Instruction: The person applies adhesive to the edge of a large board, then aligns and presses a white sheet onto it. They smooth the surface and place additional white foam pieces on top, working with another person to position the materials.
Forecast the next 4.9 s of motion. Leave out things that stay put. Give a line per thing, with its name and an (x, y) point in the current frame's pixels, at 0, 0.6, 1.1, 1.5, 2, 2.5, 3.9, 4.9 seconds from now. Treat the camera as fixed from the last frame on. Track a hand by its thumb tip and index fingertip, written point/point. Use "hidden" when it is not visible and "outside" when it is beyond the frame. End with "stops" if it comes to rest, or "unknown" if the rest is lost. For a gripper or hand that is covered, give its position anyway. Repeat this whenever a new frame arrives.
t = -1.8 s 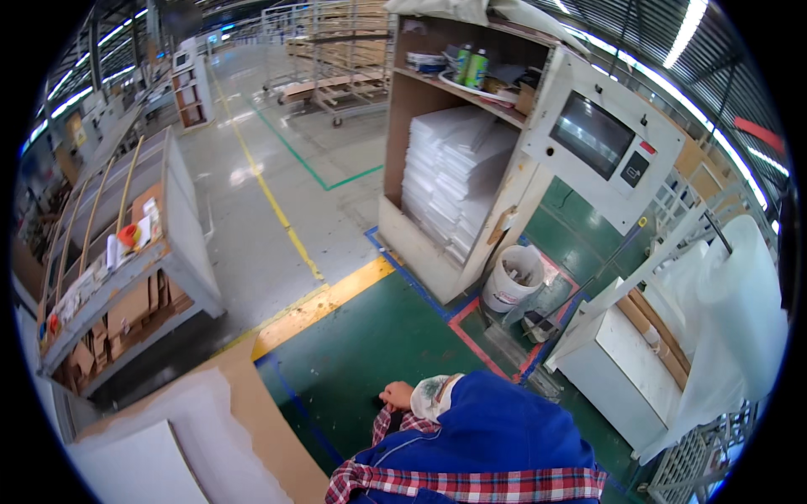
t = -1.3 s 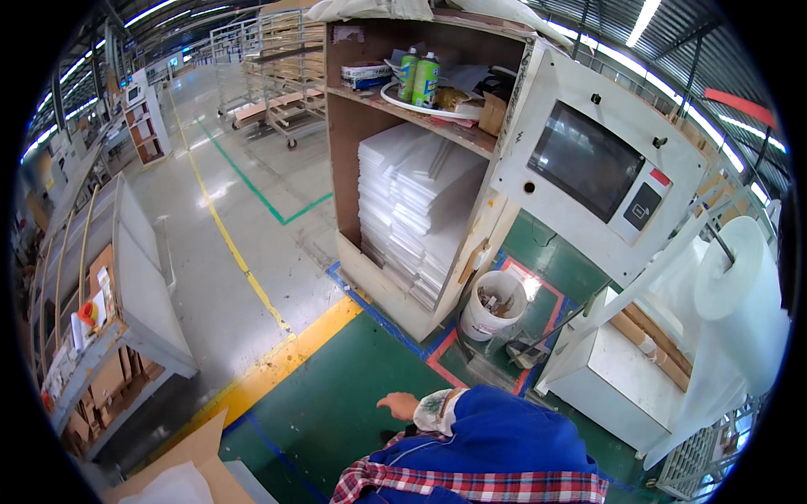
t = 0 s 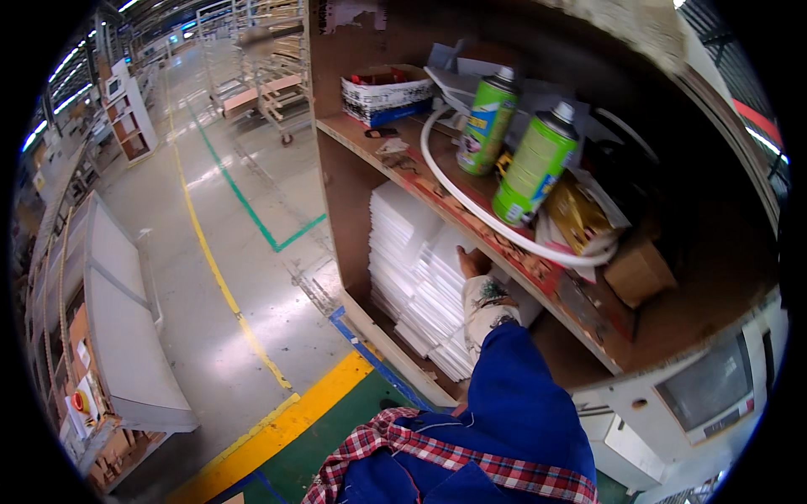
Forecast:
white foam strip: hidden hidden (303, 340) outside hidden hidden hidden hidden
left hand: (314, 486)/(309, 482) (347, 491)/(347, 491) (342, 475)/(344, 472) outside unknown
right hand: (462, 247)/(482, 238) (463, 240)/(478, 231) (318, 343)/(299, 328) outside outside unknown

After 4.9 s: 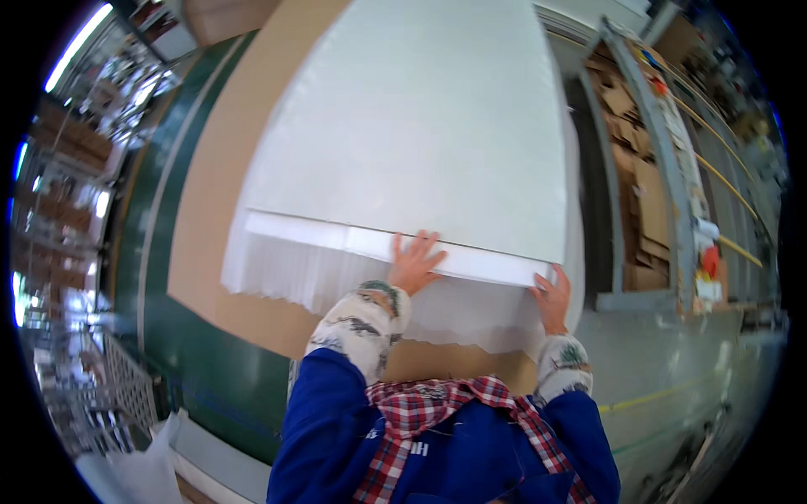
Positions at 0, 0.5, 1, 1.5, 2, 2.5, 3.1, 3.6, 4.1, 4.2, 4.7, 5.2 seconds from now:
white foam strip: (450, 258) (467, 259) hidden hidden hidden hidden hidden (453, 256) stops
bunch of white foam strips: hidden hidden hidden hidden hidden outside outside outside (391, 421) (319, 390) (231, 303) (264, 241)
right hand: (533, 290)/(539, 278) (532, 296)/(556, 282) (487, 455)/(501, 453) outside outside outside outside outside/(513, 503) (391, 467)/(390, 453) (378, 449)/(378, 434) (326, 377)/(323, 349) (321, 278)/(318, 248)

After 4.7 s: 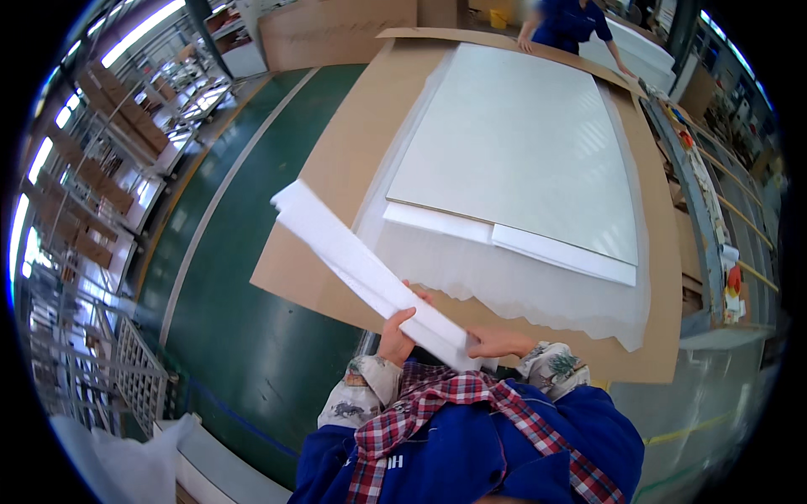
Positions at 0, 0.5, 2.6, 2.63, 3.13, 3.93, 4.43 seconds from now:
bunch of white foam strips: (372, 277) (396, 234) (405, 226) (404, 226) (404, 227) (428, 233) (435, 235)
short white foam offcuts: hidden hidden hidden hidden hidden (378, 208) (331, 206)
left hand: (411, 312)/(407, 285) (361, 222)/(362, 222) (375, 222)/(373, 224) (375, 222)/(373, 224) (383, 223)/(379, 221) (383, 223)/(376, 218) (358, 221)/(358, 223)
right hand: (465, 356)/(457, 333) (454, 271)/(456, 242) (458, 249)/(456, 234) (459, 250)/(456, 234) (457, 253)/(450, 235) (447, 251)/(446, 234) (453, 255)/(450, 236)

